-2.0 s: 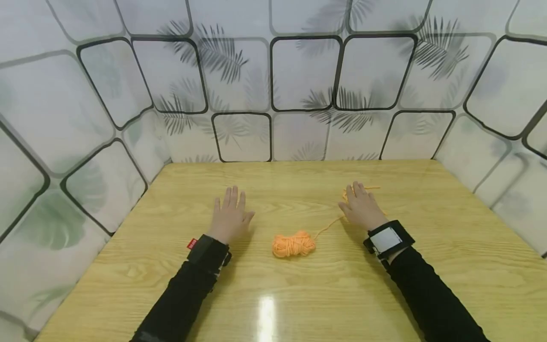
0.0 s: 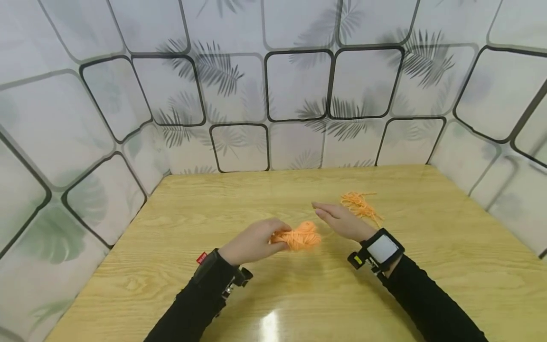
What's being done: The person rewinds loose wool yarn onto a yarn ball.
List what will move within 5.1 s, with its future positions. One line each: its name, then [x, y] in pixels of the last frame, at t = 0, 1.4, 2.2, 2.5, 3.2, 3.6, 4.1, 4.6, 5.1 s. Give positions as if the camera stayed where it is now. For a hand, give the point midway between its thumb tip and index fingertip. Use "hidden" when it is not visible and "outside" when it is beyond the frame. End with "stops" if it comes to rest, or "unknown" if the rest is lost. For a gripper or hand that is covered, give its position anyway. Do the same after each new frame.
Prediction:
orange yarn ball: [298, 237] [285, 186] [284, 196] [291, 205] [321, 240] [316, 218] [295, 184] [278, 176] [274, 182]
loose tangle of orange yarn: [359, 204] [344, 211] [332, 229] [332, 221] [337, 215] [335, 223] [332, 232] [325, 234] [338, 232]
left hand: [291, 239] [278, 192] [276, 199] [282, 206] [308, 234] [300, 219] [281, 193] [268, 185] [266, 187]
right hand: [313, 206] [290, 228] [306, 208] [310, 199] [320, 192] [310, 198] [295, 203] [289, 214] [301, 215]

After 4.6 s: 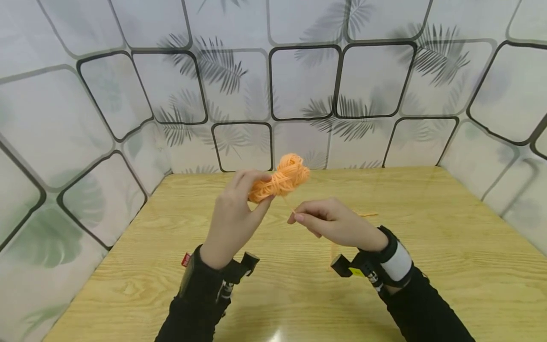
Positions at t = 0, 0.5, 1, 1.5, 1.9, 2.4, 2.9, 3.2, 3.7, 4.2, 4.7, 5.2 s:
orange yarn ball: [283, 179] [278, 185] [285, 200] [304, 232] [321, 259] [329, 249] [307, 198] [291, 182] [281, 184] [282, 201] [286, 216] [309, 248]
loose tangle of orange yarn: [335, 247] [351, 246] [352, 229] [353, 225] [352, 225] [348, 220] [339, 243] [337, 245] [352, 248] [352, 237] [352, 226] [352, 226]
left hand: [271, 188] [270, 190] [278, 206] [298, 236] [311, 260] [312, 249] [291, 209] [281, 194] [275, 192] [276, 208] [281, 220] [301, 250]
right hand: [294, 220] [306, 222] [330, 205] [349, 191] [345, 187] [323, 193] [301, 213] [296, 225] [304, 226] [322, 214] [342, 200] [346, 183]

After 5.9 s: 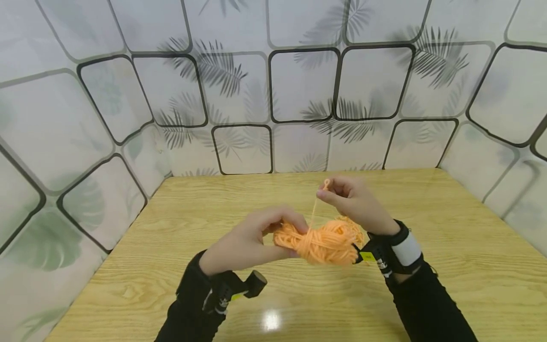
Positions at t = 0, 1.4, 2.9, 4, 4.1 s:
orange yarn ball: [321, 242] [267, 179] [305, 241] [291, 188] [288, 185]
loose tangle of orange yarn: [350, 223] [354, 249] [349, 229] [343, 250] [342, 251]
left hand: [301, 242] [263, 185] [298, 244] [277, 197] [276, 194]
right hand: [320, 197] [307, 220] [340, 189] [297, 222] [297, 224]

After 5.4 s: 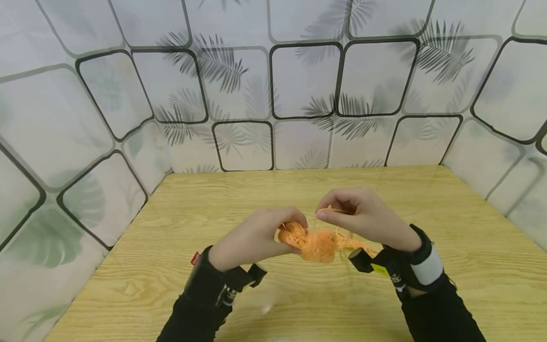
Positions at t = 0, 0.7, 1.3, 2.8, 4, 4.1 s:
orange yarn ball: [311, 243] [324, 249] [309, 206] [309, 233] [301, 198] [297, 191]
loose tangle of orange yarn: [354, 245] [363, 250] [341, 246] [342, 263] [332, 267] [331, 266]
left hand: [303, 241] [304, 242] [296, 208] [303, 237] [285, 203] [282, 198]
right hand: [320, 216] [310, 215] [304, 214] [330, 208] [309, 215] [302, 216]

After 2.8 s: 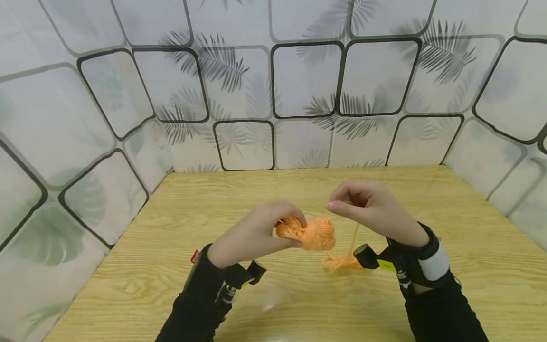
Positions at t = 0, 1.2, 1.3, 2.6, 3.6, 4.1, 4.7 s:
orange yarn ball: [309, 233] [302, 197] [298, 191] [302, 219] [311, 221] [297, 189] [288, 191]
loose tangle of orange yarn: [343, 262] [333, 266] [332, 265] [339, 254] [339, 273] [337, 272] [326, 270]
left hand: [304, 236] [286, 202] [283, 197] [298, 224] [293, 223] [284, 197] [285, 198]
right hand: [330, 207] [310, 214] [303, 215] [324, 213] [313, 213] [306, 215] [300, 231]

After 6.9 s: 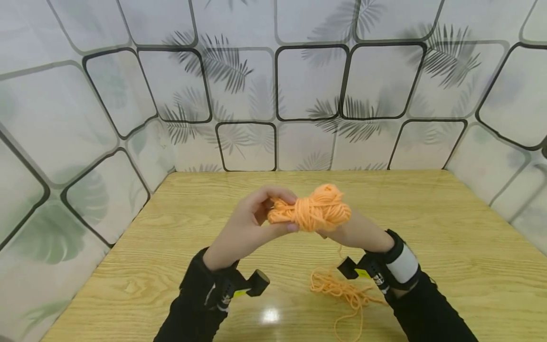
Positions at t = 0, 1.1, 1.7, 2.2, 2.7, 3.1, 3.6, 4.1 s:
orange yarn ball: [312, 211] [306, 216] [326, 260] [334, 263] [321, 210] [303, 190] [294, 190] [299, 209]
loose tangle of orange yarn: [344, 290] [359, 298] [368, 297] [368, 300] [362, 296] [357, 292] [358, 292] [352, 296]
left hand: [296, 214] [303, 223] [319, 260] [318, 257] [302, 215] [291, 197] [291, 197] [297, 216]
right hand: [305, 223] [335, 226] [341, 219] [333, 216] unknown

